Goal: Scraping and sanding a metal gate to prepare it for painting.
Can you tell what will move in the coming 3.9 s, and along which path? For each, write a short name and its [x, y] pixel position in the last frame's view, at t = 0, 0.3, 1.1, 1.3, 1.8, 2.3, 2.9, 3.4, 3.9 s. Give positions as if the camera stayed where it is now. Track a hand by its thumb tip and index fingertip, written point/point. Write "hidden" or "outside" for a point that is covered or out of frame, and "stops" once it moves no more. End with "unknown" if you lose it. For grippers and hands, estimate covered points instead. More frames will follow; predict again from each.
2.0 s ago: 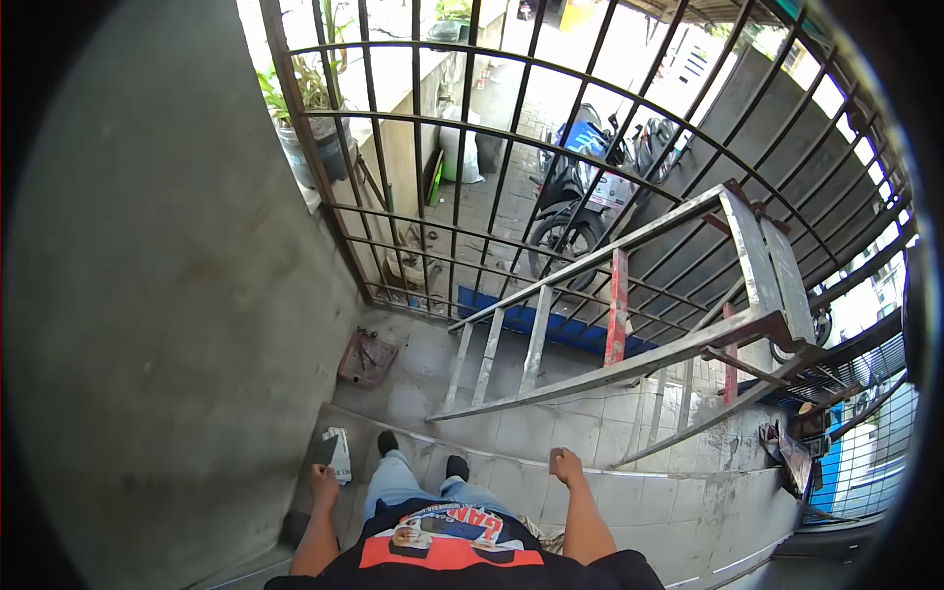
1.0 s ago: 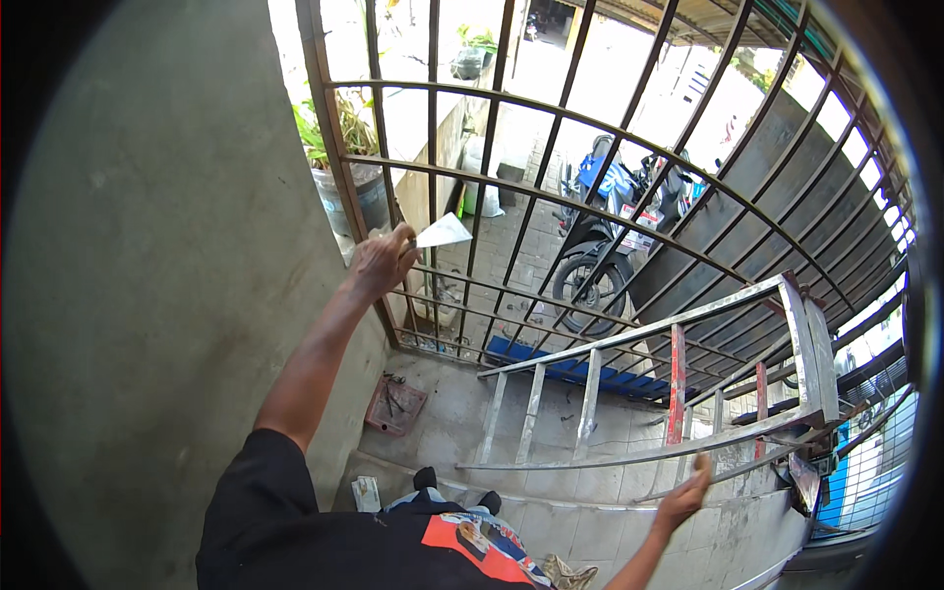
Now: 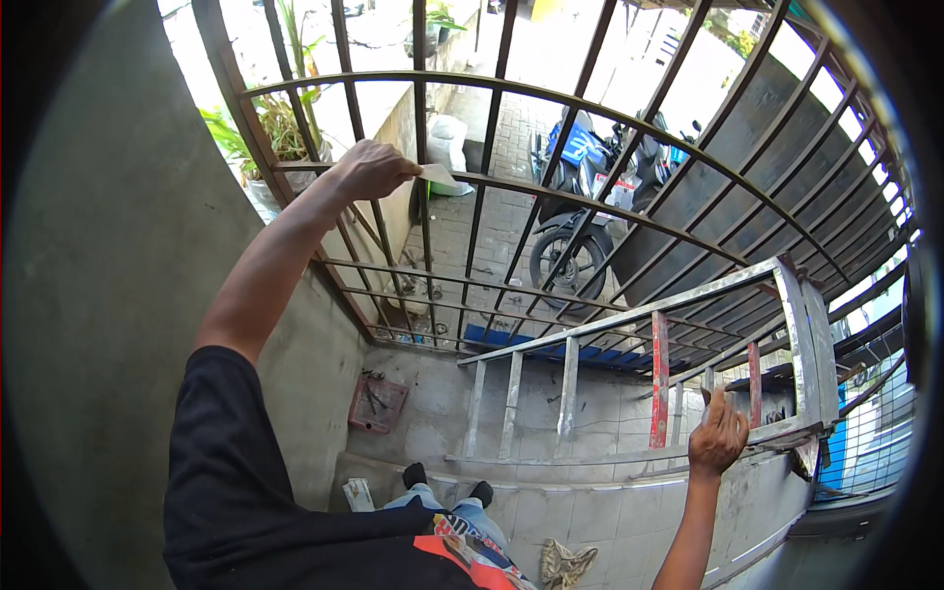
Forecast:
metal putty knife scraper: [432, 174] [465, 180] [472, 180] [468, 181] [458, 178] [460, 172] [456, 172] [452, 173] [445, 173]
small piece of sandpaper: [710, 400] [709, 397] [701, 385] [681, 371] hidden hidden hidden hidden hidden
left hand: [414, 173]/[421, 172] [438, 179]/[446, 179] [444, 181]/[439, 185] [447, 184]/[444, 184] [440, 188]/[445, 185] [442, 185]/[448, 178] [438, 184]/[443, 175] [427, 186]/[437, 174] [419, 183]/[426, 171]
right hand: [717, 415]/[724, 386] [716, 413]/[723, 386] [696, 399]/[702, 386] [678, 377]/[685, 372] [669, 367]/[668, 379] [650, 369]/[668, 376] [676, 412]/[689, 404] [701, 412]/[712, 405] [688, 415]/[699, 407]

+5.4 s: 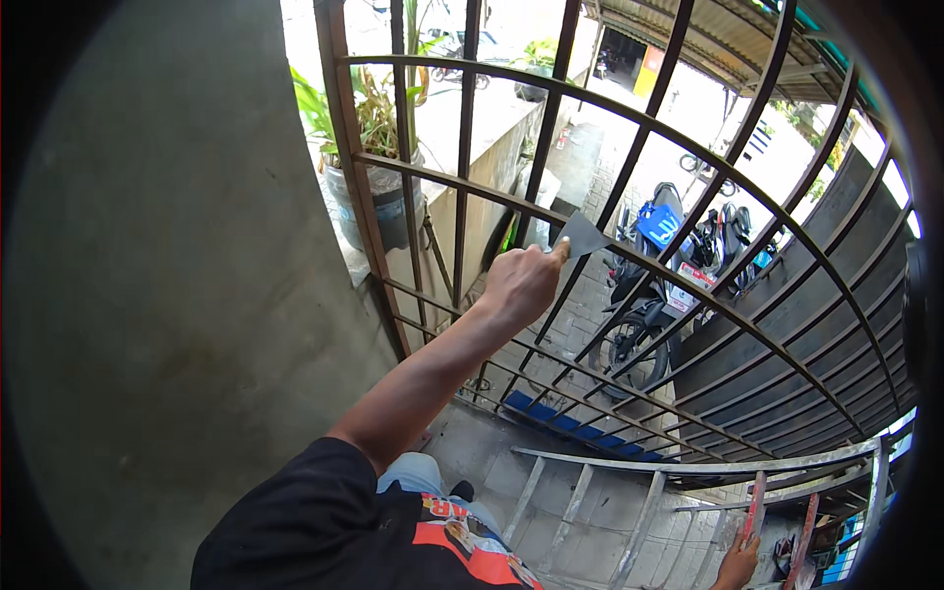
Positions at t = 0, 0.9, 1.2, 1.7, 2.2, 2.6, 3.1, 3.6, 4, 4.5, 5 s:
metal putty knife scraper: [577, 239] [391, 164] [444, 178] [454, 181] [409, 178] [429, 180] [436, 171] [413, 166] [426, 165] [420, 164] [432, 170]
left hand: [549, 262]/[559, 242] [377, 187]/[389, 189] [418, 196]/[423, 209] [425, 196]/[427, 200] [359, 184]/[397, 175] [386, 157]/[414, 170] [397, 150]/[423, 164] [382, 150]/[411, 161] [385, 148]/[419, 159] [376, 155]/[411, 162] [383, 163]/[420, 165]
right hand: [742, 531]/[754, 534] [744, 541]/[750, 541] [753, 543]/[752, 544] [751, 540]/[755, 545] [747, 550]/[759, 553] [747, 549]/[758, 552] [751, 535]/[753, 544] [744, 546]/[757, 548] [744, 544]/[755, 547] [747, 544]/[759, 546] [748, 533]/[760, 540]

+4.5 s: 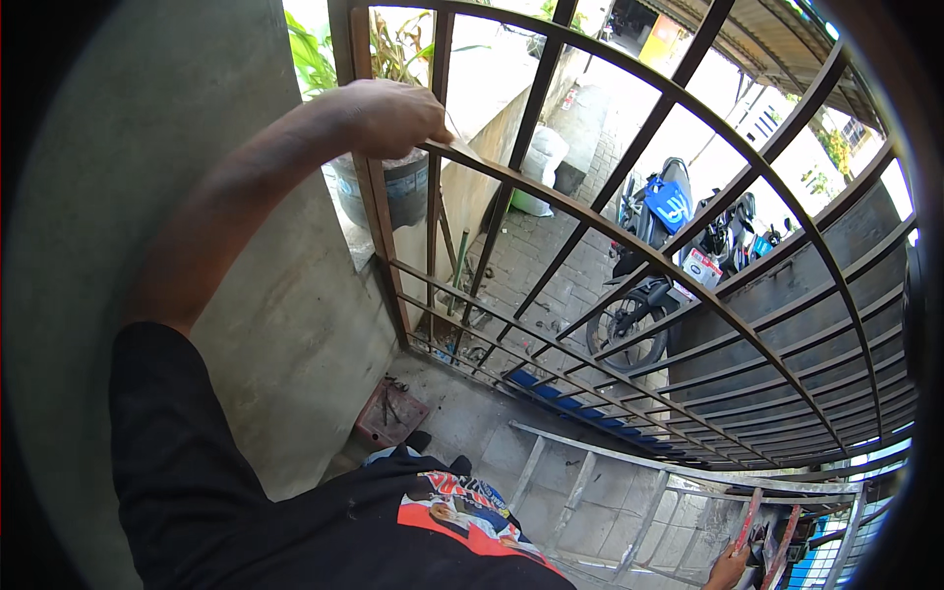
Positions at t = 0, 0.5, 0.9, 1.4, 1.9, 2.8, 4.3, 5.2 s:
metal putty knife scraper: [460, 146] [474, 154] [490, 158] [475, 157] [473, 158] [455, 156] [371, 119] [376, 118]
left hand: [405, 130]/[447, 141] [413, 141]/[458, 145] [434, 149]/[460, 149] [430, 155]/[455, 154] [429, 165]/[439, 161] [420, 186]/[442, 162] [363, 136]/[377, 118] [367, 151]/[379, 134]
right hand: [733, 546]/[743, 549] [736, 540]/[745, 546] [736, 541]/[744, 547] [734, 544]/[742, 551] [735, 545]/[744, 551] [739, 539]/[739, 542] [538, 521]/[535, 524] [535, 522]/[535, 526]

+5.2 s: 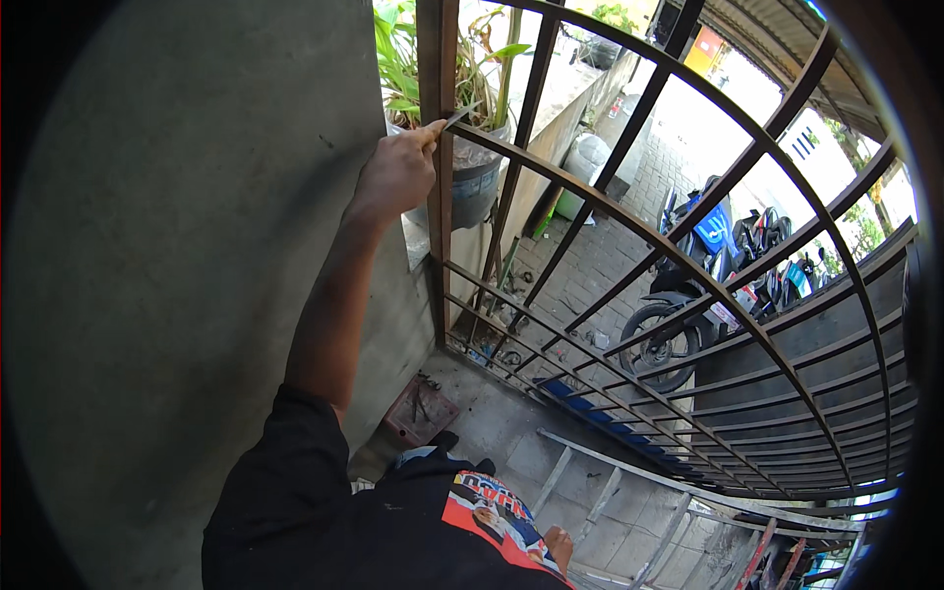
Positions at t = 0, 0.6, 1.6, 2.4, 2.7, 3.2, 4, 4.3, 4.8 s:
metal putty knife scraper: [454, 118] [455, 126] [456, 122] [458, 133] [448, 128] [418, 213] [402, 344] [419, 341] [438, 337]
small piece of sandpaper: hidden hidden hidden hidden hidden hidden [436, 16] [458, 1] [433, 7]
left hand: [443, 151]/[455, 135] [436, 147]/[445, 137] [438, 140]/[449, 130] [435, 142]/[442, 130] [436, 144]/[442, 134] [408, 248]/[417, 237] [395, 366]/[405, 365] [411, 359]/[422, 360] [428, 360]/[437, 343]
right hand: [556, 533]/[556, 537] [561, 530]/[555, 536] [540, 539]/[542, 542] [536, 544]/[546, 541] [549, 534]/[551, 539] [546, 494]/[553, 491] [449, 12]/outside [462, 21]/outside [450, 30]/outside

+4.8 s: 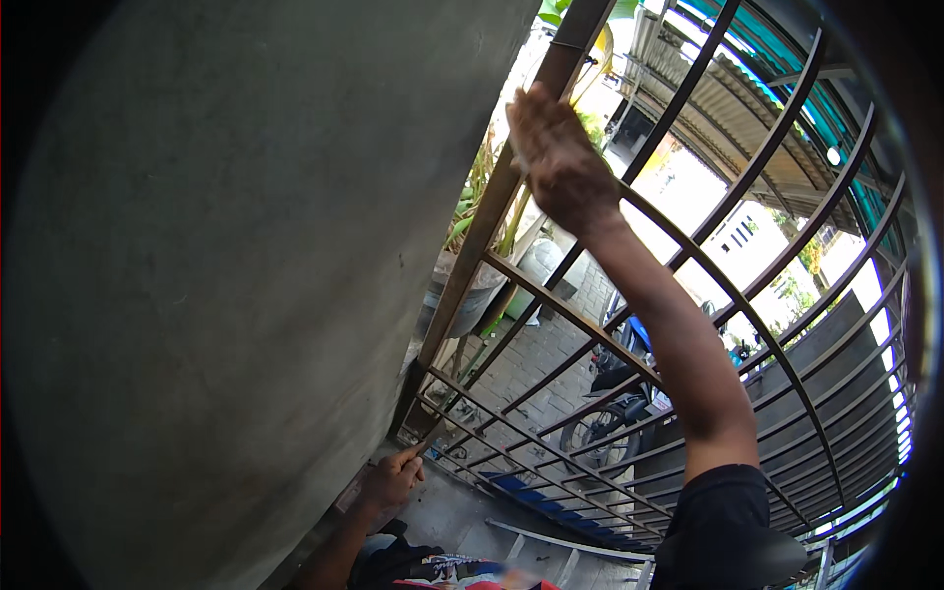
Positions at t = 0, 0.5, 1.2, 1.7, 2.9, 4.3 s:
metal putty knife scraper: [428, 440] [440, 401] [440, 401] [417, 406] [425, 415] [436, 432]
small piece of sandpaper: [516, 133] [513, 174] [505, 165] [498, 158] [543, 72] [485, 247]
left hand: [418, 462]/[424, 445] [428, 429]/[441, 442] [437, 424]/[448, 439] [412, 428]/[420, 430] [418, 435]/[426, 450] [428, 452]/[438, 470]
right hand: [524, 161]/[516, 115] [534, 183]/[518, 156] [565, 101]/[558, 75] [500, 180]/[505, 151] [547, 127]/[533, 90] [498, 259]/[482, 231]

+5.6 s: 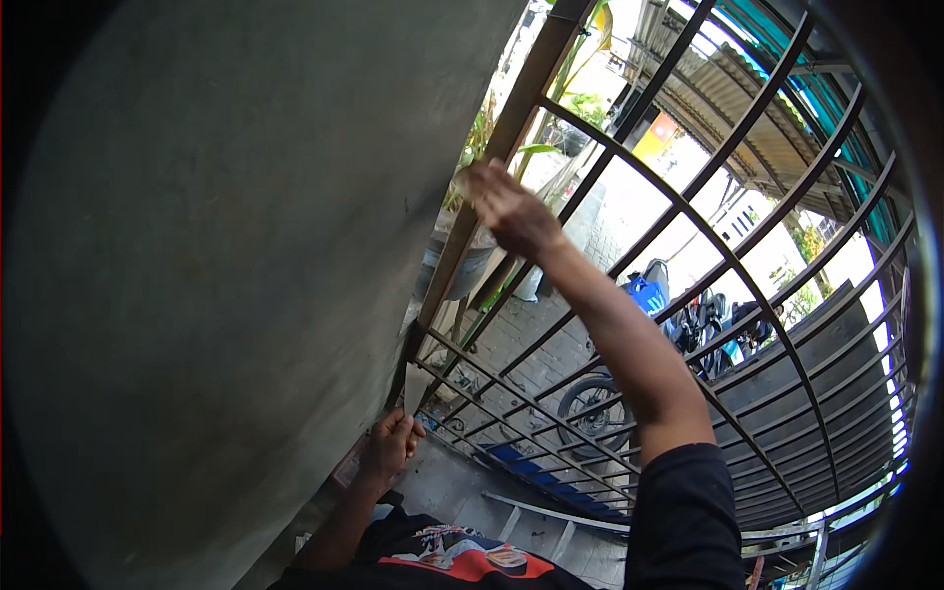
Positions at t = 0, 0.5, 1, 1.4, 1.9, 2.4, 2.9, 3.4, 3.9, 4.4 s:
metal putty knife scraper: [413, 392] [386, 394] [380, 410] [348, 417] [376, 404] [383, 425] [397, 412] [380, 412] [420, 389] [478, 392]
small piece of sandpaper: [469, 180] [502, 189] [511, 127] [519, 119] [490, 158] [500, 110] [490, 157] [537, 81] [597, 142] [633, 307]
left hand: [406, 411]/[417, 428] [387, 417]/[396, 433] [377, 425]/[386, 444] [356, 439]/[365, 455] [373, 428]/[381, 447] [379, 445]/[386, 462] [390, 436]/[399, 455] [377, 435]/[385, 446] [408, 406]/[413, 410] [463, 402]/[464, 407]
right hand: [483, 201]/[468, 175] [493, 210]/[497, 190] [476, 145]/[509, 135] [509, 110]/[539, 105] [473, 149]/[513, 136] [479, 120]/[512, 107] [474, 162]/[504, 142] [523, 97]/[539, 81] [604, 159]/[616, 136] [621, 336]/[627, 308]

